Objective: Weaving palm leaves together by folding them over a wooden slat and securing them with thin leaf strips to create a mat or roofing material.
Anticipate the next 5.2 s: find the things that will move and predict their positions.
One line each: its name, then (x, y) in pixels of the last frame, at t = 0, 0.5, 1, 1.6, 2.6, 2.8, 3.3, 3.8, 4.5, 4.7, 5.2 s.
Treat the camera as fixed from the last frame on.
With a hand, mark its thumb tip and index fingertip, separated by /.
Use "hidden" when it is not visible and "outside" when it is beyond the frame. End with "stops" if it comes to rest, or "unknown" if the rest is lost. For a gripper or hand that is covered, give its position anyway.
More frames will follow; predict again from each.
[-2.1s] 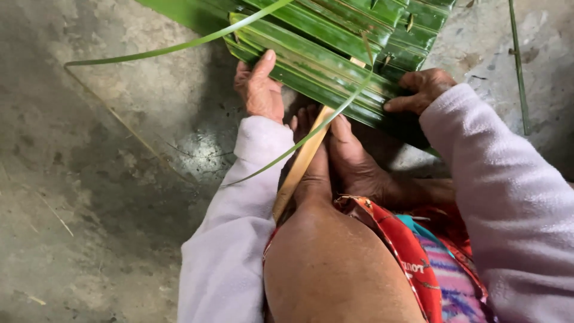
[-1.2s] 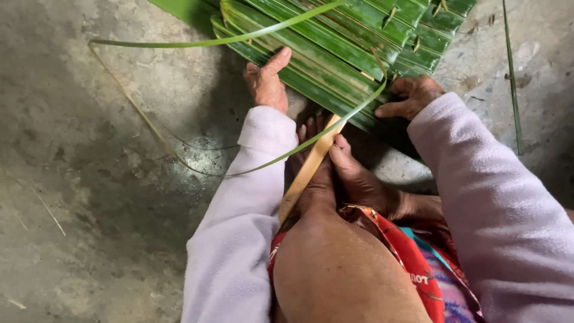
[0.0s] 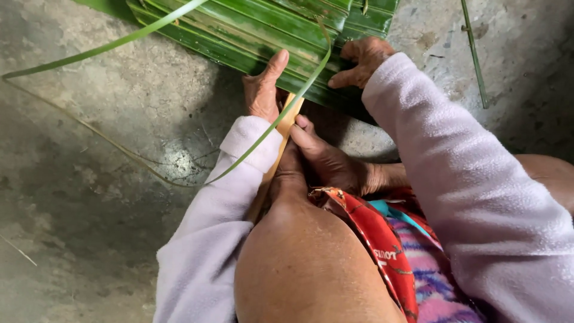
loose green palm leaves: (269, 47) (275, 56) (282, 66) (280, 59) (247, 57) (247, 58) (252, 53) (251, 54) (232, 48) (231, 52) (222, 53)
left hand: (284, 59)/(285, 58) (284, 65)/(280, 61) (285, 62)/(262, 56) (291, 65)/(286, 69) (276, 63)/(278, 76) (278, 64)/(281, 81) (277, 69)/(287, 80) (252, 64)/(264, 63) (218, 43)/(152, 36) (205, 43)/(139, 42) (170, 33)/(75, 44)
right hand: (338, 87)/(343, 58) (336, 90)/(350, 58) (312, 119)/(339, 74) (292, 73)/(328, 79) (299, 66)/(303, 65) (304, 65)/(309, 64) (301, 64)/(306, 59) (301, 66)/(311, 65) (306, 65)/(311, 65) (301, 67)/(309, 64) (311, 71)/(315, 67)

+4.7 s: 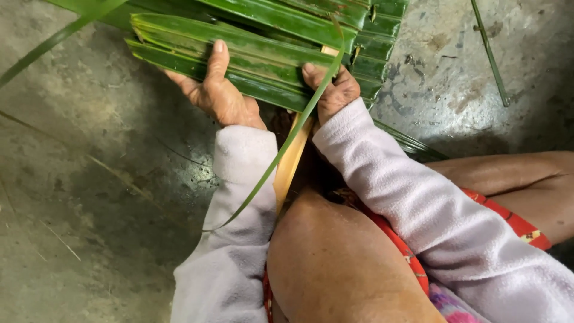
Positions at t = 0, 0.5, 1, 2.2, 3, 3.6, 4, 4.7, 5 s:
loose green palm leaves: (242, 59) (234, 60) (235, 64) (240, 69) (242, 65) (241, 47) (244, 49) (244, 45) (242, 38)
left hand: (218, 52)/(156, 53) (186, 44)/(100, 58) (203, 59)/(214, 49) (226, 57)/(219, 82) (240, 51)/(232, 68) (233, 35)/(222, 62) (233, 37)/(222, 62) (233, 35)/(222, 61) (235, 25)/(208, 58)
right hand: (309, 71)/(317, 68) (320, 74)/(323, 70) (309, 74)/(315, 71) (317, 78)/(319, 76) (309, 63)/(323, 67) (312, 90)/(328, 52) (314, 100)/(331, 55) (323, 93)/(327, 53) (322, 91)/(331, 54)

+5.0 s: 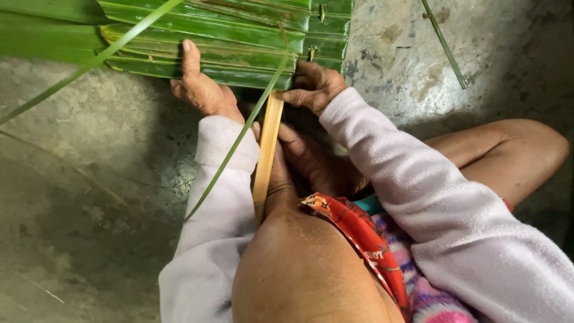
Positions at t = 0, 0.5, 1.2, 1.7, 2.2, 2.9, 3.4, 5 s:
loose green palm leaves: (202, 58) (204, 58) (216, 61) (217, 59) (219, 60) (207, 61) (207, 61) (206, 66)
left hand: (190, 47)/(175, 80) (198, 49)/(187, 62) (210, 55)/(197, 72) (205, 50)/(195, 71) (206, 49)/(199, 74) (249, 56)/(252, 55) (255, 61)/(252, 61) (247, 56)/(244, 54)
right hand: (288, 100)/(293, 62) (299, 44)/(298, 36) (284, 42)/(300, 32) (283, 42)/(289, 43) (282, 46)/(303, 39) (278, 47)/(294, 37) (275, 49)/(296, 38) (296, 16)/(307, 2)

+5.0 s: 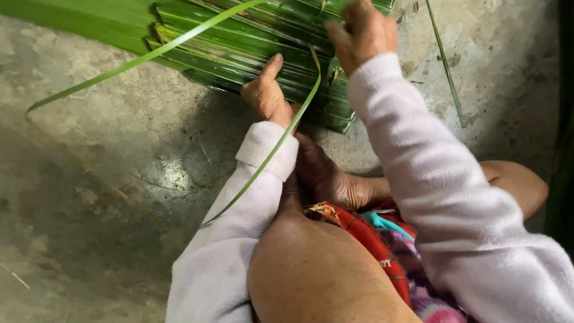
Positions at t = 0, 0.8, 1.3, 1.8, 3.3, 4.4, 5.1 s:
loose green palm leaves: (233, 61) (234, 62) (240, 62) (239, 53) (229, 52) (228, 48) (238, 44)
long thin leaf strip: (157, 52) (175, 67) hidden hidden (281, 121) (272, 111) (290, 53)
stitched palm leaf panel on wooden slat: (265, 25) (249, 25) (290, 60) (291, 55) (258, 37) (257, 22) (271, 7)
left hand: (276, 58)/(271, 56) (279, 61)/(278, 58) (270, 49)/(277, 56) (270, 44)/(274, 49) (278, 53)/(276, 54) (276, 45)/(272, 41) (277, 32)/(278, 35)
right hand: (328, 29)/(340, 18) outside unknown

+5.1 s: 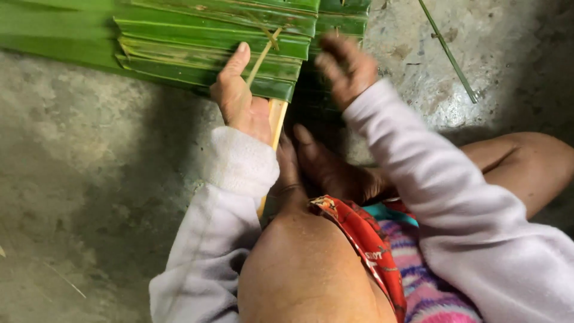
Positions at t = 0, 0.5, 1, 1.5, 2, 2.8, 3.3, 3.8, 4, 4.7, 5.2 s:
loose green palm leaves: (206, 65) (211, 66) (204, 61) (210, 59) (203, 61) (206, 63) (209, 63) (215, 69) (214, 73) stops
long thin leaf strip: (257, 65) (243, 129) (241, 130) (232, 132) (243, 137) (243, 140) (246, 141) (254, 136) (250, 134) (256, 140) (252, 148)
stitched palm leaf panel on wooden slat: (233, 25) (238, 26) (233, 23) (238, 23) (236, 26) (236, 30) (237, 31) (241, 30) (241, 32) stops
left hand: (239, 48)/(245, 49) (247, 47)/(251, 47) (242, 43)/(247, 43) (247, 42)/(253, 48) (245, 44)/(254, 46) (247, 46)/(253, 49) (250, 44)/(256, 49) (251, 51)/(256, 55) (246, 57)/(254, 57) (251, 64)/(259, 73) (251, 66)/(261, 71)
right hand: (318, 56)/(325, 31) (295, 80)/(302, 78) (311, 87)/(302, 87) (306, 123)/(303, 119) (306, 86)/(294, 67) (291, 89)/(289, 78) (288, 81)/(286, 71) (292, 88)/(286, 78) (309, 79)/(312, 68) (281, 79)/(282, 82) (279, 112)/(279, 108)

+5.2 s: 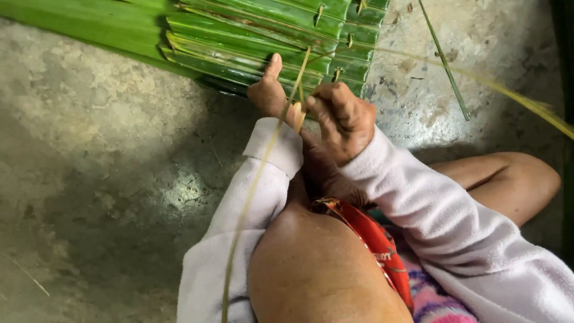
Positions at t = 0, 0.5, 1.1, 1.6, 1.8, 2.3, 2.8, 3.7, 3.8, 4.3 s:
long thin leaf strip: (275, 136) (278, 135) (352, 135) (315, 61) (296, 77) (291, 77) (287, 78) (266, 71) (262, 70) (232, 103)
stitched palm leaf panel on wooden slat: (267, 27) (272, 23) (266, 27) (270, 9) (276, 6) (270, 2) (272, 3) (261, 21) stops
left hand: (272, 58)/(279, 65) (275, 60)/(279, 68) (273, 60)/(276, 70) (282, 59)/(288, 69) (284, 61)/(292, 67) (284, 58)/(290, 67) (284, 59)/(288, 68) (276, 59)/(273, 72) (278, 58)/(275, 72) (269, 60)/(276, 66)
right hand: (308, 103)/(310, 98) (318, 160)/(322, 162) (197, 185)/(181, 175) (283, 36)/(279, 23) (282, 44)/(276, 44) (299, 40)/(297, 42) (294, 55)/(294, 44) (290, 89)/(289, 88) (289, 99)/(288, 98) (278, 134)/(276, 91)

